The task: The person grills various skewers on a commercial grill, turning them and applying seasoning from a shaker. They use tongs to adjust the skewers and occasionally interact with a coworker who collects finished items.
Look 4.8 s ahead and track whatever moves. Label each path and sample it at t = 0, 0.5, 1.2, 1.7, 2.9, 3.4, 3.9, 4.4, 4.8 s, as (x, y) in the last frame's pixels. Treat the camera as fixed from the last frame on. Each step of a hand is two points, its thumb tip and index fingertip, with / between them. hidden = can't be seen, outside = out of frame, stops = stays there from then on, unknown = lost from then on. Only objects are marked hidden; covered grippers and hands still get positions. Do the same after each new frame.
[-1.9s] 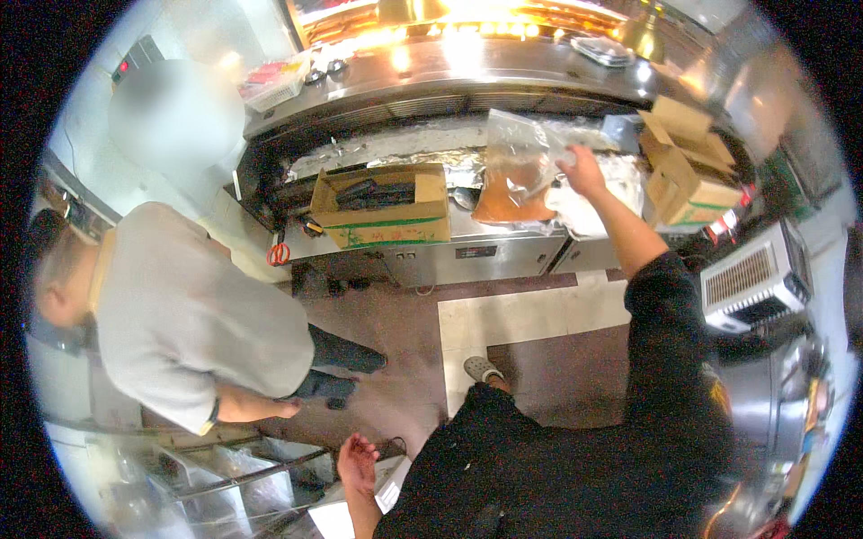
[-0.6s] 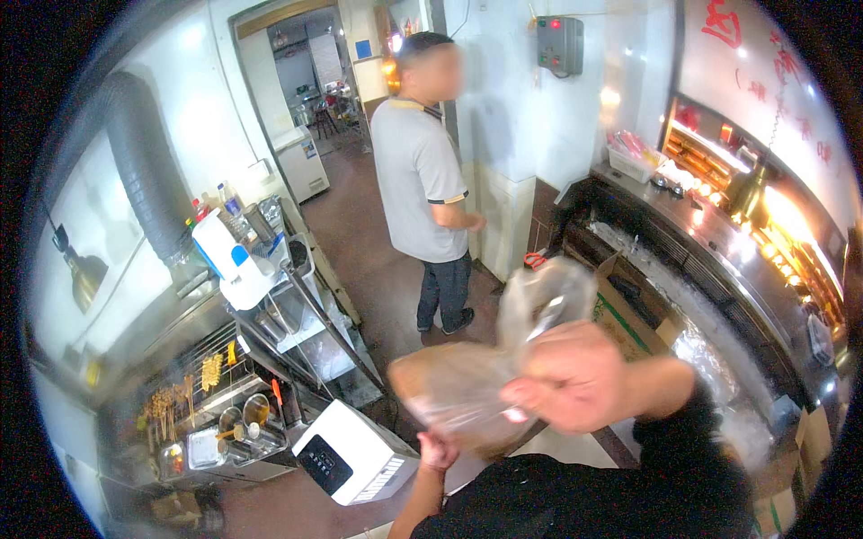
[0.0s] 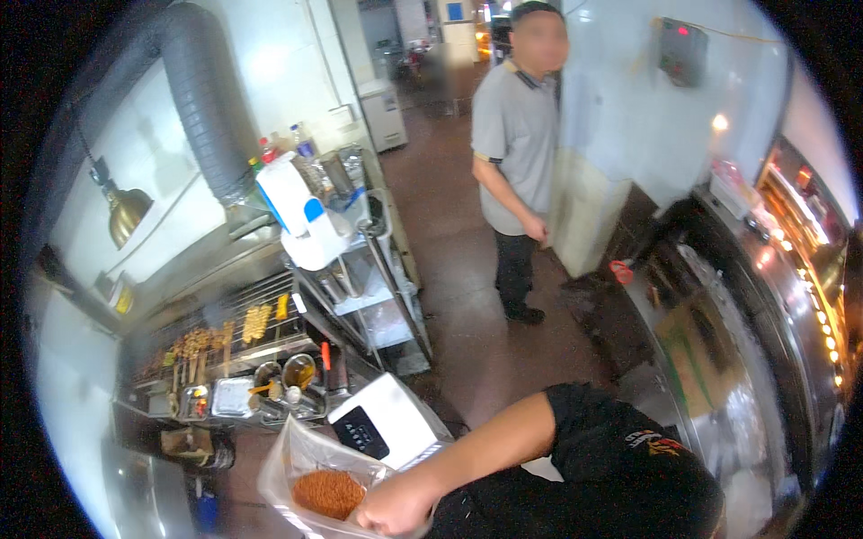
clear plastic bag of red seasoning: (328, 488) (311, 533) (158, 527) (133, 461) (107, 389) (113, 385) (122, 388) stops
metal ladle: hidden hidden (214, 533) (165, 481) (127, 408) (136, 397) (140, 392) hidden hidden
left hand: (343, 474)/(358, 462) (332, 528)/(345, 515) unknown
right hand: (394, 531)/(393, 529) (354, 527)/(362, 520) (220, 535)/(215, 525) (180, 488)/(173, 486) (127, 419)/(131, 418) (139, 403)/(138, 400) (141, 396)/(145, 393) (185, 441)/(191, 444) (201, 438)/(206, 442)

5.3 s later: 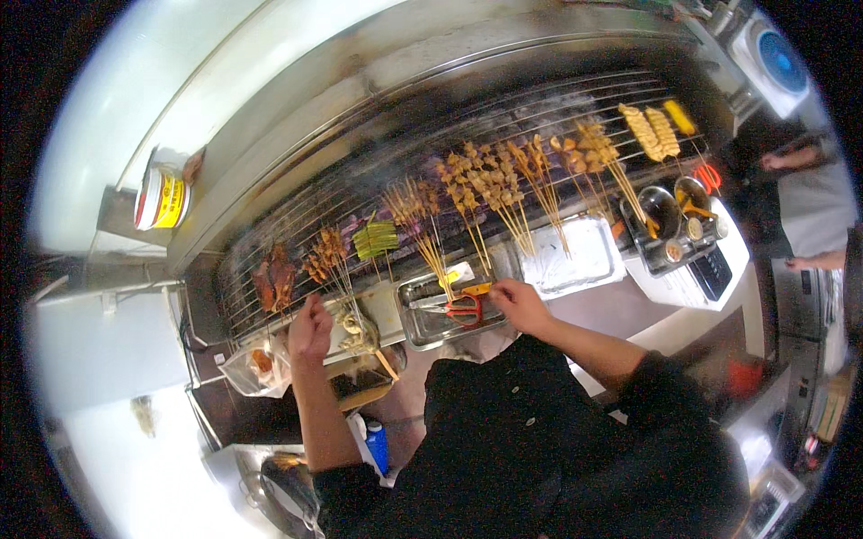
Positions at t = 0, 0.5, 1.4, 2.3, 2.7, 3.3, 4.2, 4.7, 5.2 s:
bunch of meat skewers: (415, 209) (416, 213) (502, 189) (496, 185) (498, 169) (527, 162) (522, 166) (520, 166) (527, 170)
left hand: (308, 299)/(314, 298) (381, 190)/(388, 197) (488, 149)/(479, 148) (474, 162)/(471, 169) (464, 152)/(462, 158) (516, 112)/(508, 114) (505, 119)/(501, 120) (459, 126)/(453, 133) (526, 120)/(520, 123)
right hand: (493, 296)/(495, 295) (428, 264)/(431, 266) (504, 246)/(506, 257) (518, 244)/(524, 236) (510, 227)/(519, 233) (531, 212)/(533, 229) (532, 217)/(529, 234) (537, 217)/(529, 235) (547, 220)/(539, 236)

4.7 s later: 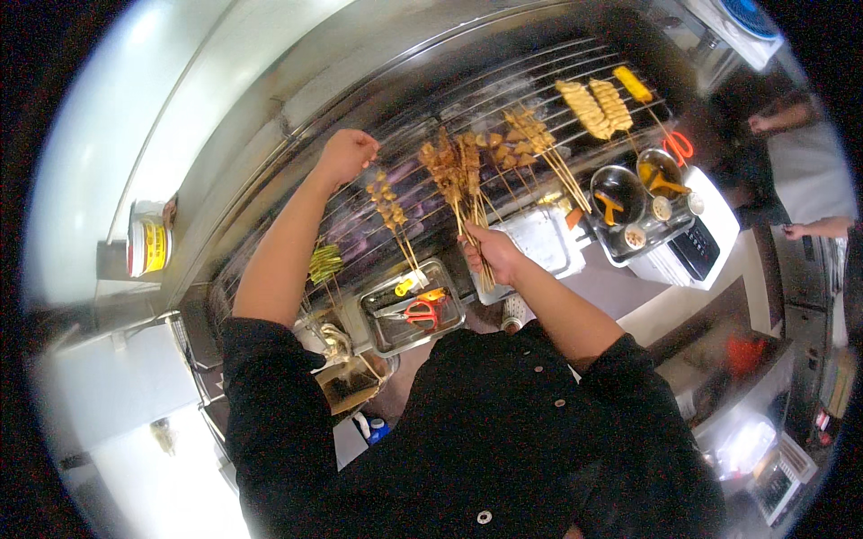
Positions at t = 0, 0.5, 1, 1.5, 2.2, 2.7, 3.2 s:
left hand: (374, 147)/(372, 153) (427, 131)/(427, 133) (409, 103)/(411, 100) (410, 133)/(417, 133) (385, 122)/(420, 122) (411, 251)/(406, 239) (353, 391)/(362, 377)
right hand: (468, 223)/(462, 242) (478, 224)/(474, 241) (477, 226)/(474, 239) (476, 234)/(485, 245) (440, 140)/(440, 130) (456, 283)/(439, 250) (315, 372)/(309, 367)

